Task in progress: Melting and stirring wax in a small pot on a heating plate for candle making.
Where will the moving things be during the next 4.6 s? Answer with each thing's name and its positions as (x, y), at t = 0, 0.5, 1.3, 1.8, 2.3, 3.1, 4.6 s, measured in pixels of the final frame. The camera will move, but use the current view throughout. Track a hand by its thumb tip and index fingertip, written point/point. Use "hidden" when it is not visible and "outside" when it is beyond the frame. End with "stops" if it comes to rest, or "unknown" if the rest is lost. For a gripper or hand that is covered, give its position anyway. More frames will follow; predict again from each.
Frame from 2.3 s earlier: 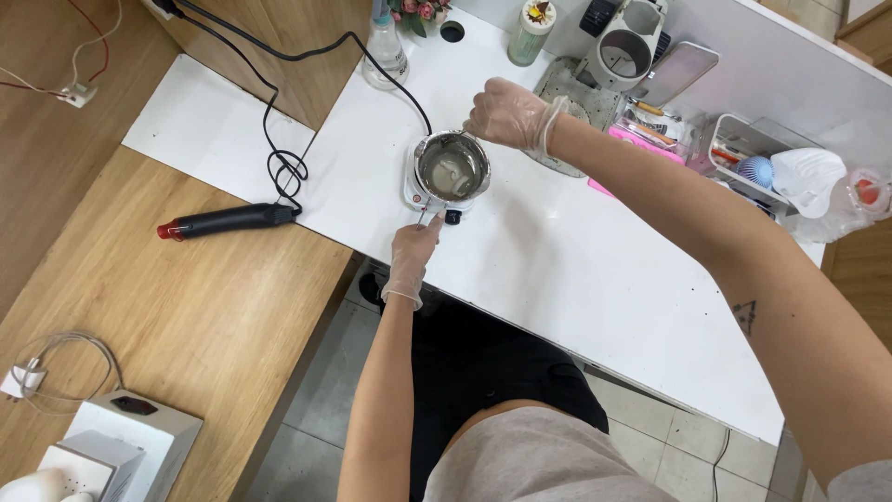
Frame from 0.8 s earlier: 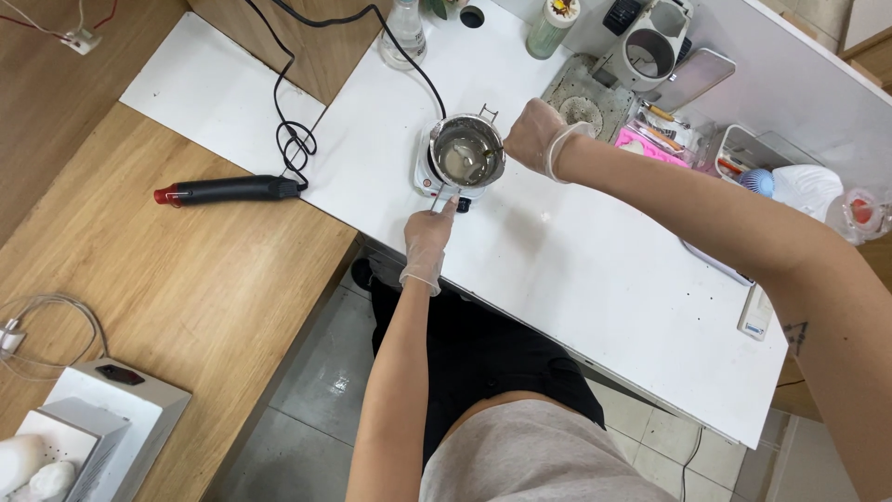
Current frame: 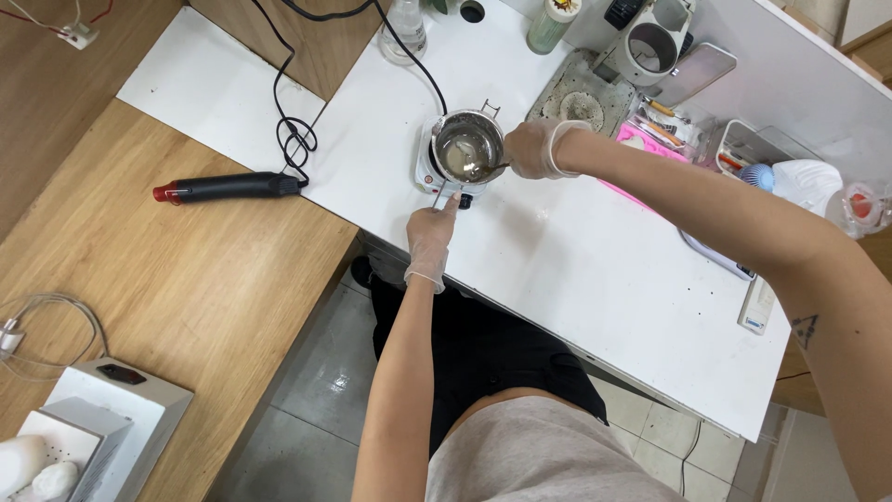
thin metal stirring spoon: (493, 167) (497, 131) (485, 124) (476, 124) (472, 129) (492, 147) (495, 150)
left hand: (460, 194)/(451, 227) (462, 196)/(453, 232) (465, 199)/(454, 234) (469, 196)/(453, 230) (469, 197)/(452, 230) (462, 197)/(438, 198) (461, 211)/(438, 221)
right hand: (521, 160)/(531, 165) (526, 132)/(539, 139) (506, 103)/(519, 118) (490, 109)/(492, 111) (481, 126)/(495, 128) (506, 157)/(511, 162) (508, 153)/(516, 156)

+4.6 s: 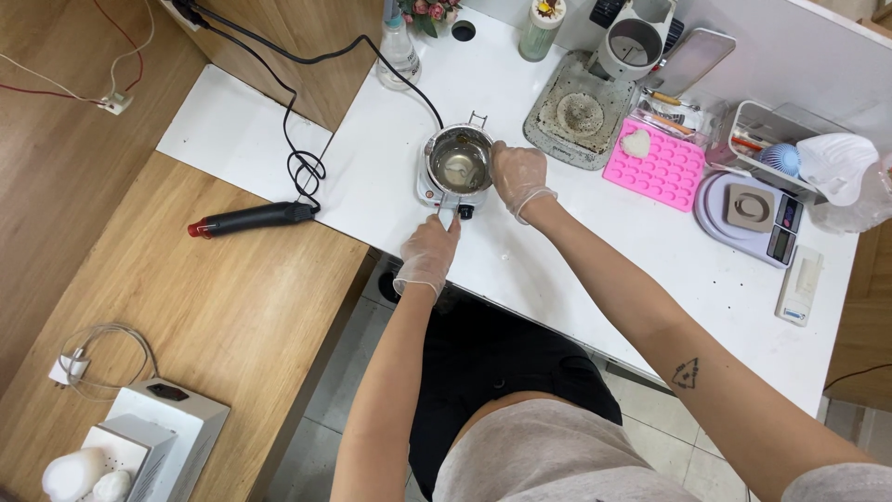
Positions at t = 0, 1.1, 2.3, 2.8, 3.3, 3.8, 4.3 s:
thin metal stirring spoon: (482, 158) (460, 170) (492, 156) (482, 158) (465, 169) (465, 183) (480, 159)
left hand: (456, 221)/(436, 232) (441, 231)/(422, 231) (434, 235)/(420, 236) (431, 235)/(419, 237) (428, 234)/(418, 237) stops
right hand: (495, 159)/(504, 161) (489, 182)/(482, 174) (505, 166)/(511, 164) (492, 170)/(498, 169) (487, 176)/(492, 178) (492, 191)/(488, 185) (491, 169)/(501, 173)

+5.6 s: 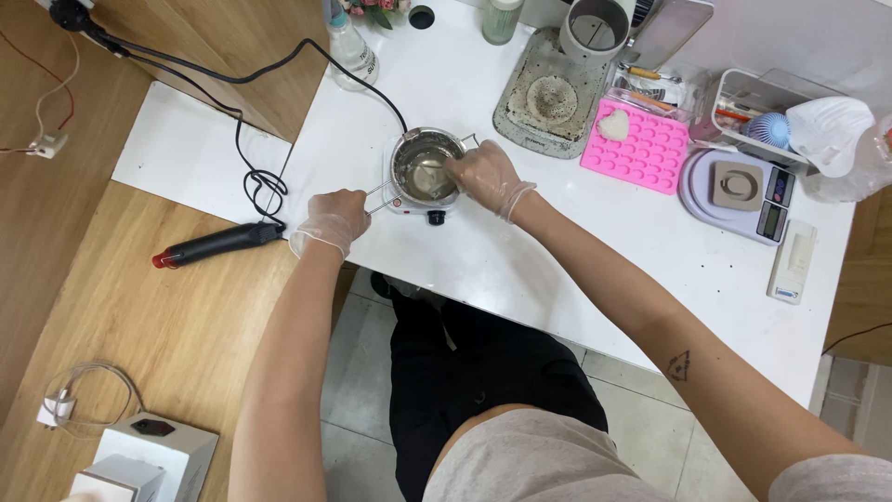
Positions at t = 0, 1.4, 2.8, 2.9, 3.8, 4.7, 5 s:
thin metal stirring spoon: (433, 167) (457, 149) (450, 162) (443, 162) (459, 169) (444, 176) (437, 162)
left hand: (360, 216)/(354, 216) (397, 228)/(381, 226) (392, 235)/(377, 229) stops
right hand: (451, 176)/(453, 173) (470, 166)/(473, 166) (461, 173)/(466, 179) (459, 172)/(461, 179) (465, 177)/(467, 179) (454, 179)/(455, 183) (450, 175)/(459, 177)

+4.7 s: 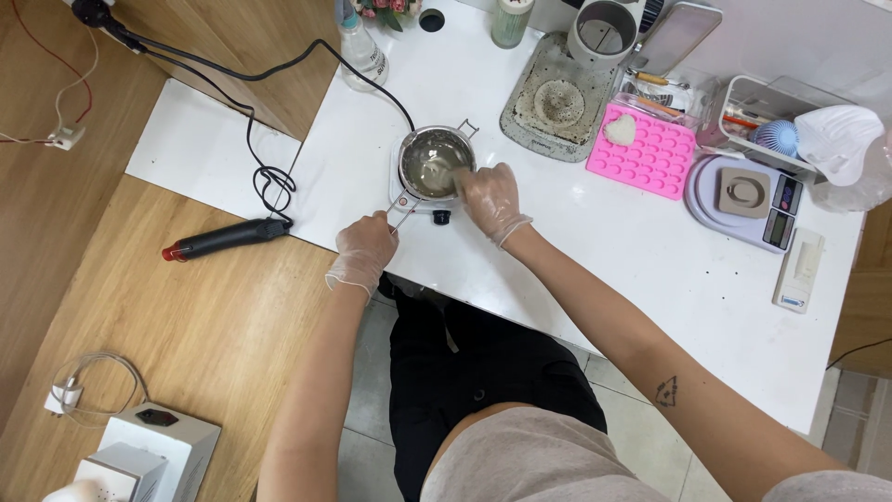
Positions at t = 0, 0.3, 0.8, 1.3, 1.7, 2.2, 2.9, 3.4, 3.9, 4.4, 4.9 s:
thin metal stirring spoon: (449, 177) (442, 163) (438, 166) (428, 169) (425, 167) (435, 148) (434, 163) (455, 156) (456, 157) (445, 154) (448, 187)
left hand: (393, 230)/(381, 229) (394, 231)/(382, 230) (396, 230)/(383, 233) (380, 218)/(359, 193) (366, 197)/(368, 169) (353, 169)/(364, 152) (355, 158)/(369, 144) (362, 185)/(355, 177) (419, 225)/(414, 250) (433, 229)/(439, 257) (434, 231)/(441, 255)
right hand: (458, 180)/(459, 183) (454, 176)/(463, 178) (461, 170)/(466, 182) (446, 173)/(448, 172) (441, 172)/(444, 174) (447, 149)/(455, 156) (452, 167)/(447, 163) (472, 155)/(466, 154) (476, 155)/(472, 153) (471, 150)/(464, 151) (472, 188)/(461, 186)

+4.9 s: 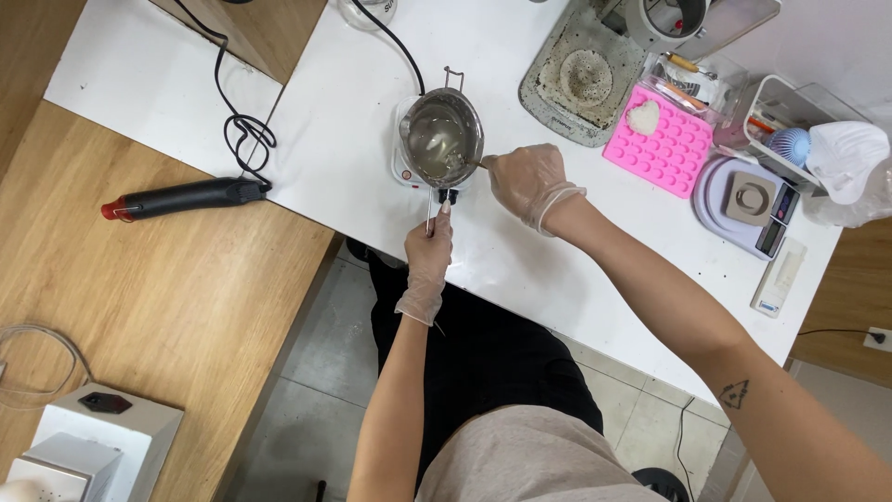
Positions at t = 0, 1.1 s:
thin metal stirring spoon: (471, 165) (471, 137)
right hand: (500, 170)/(485, 164) (501, 135)/(483, 136)

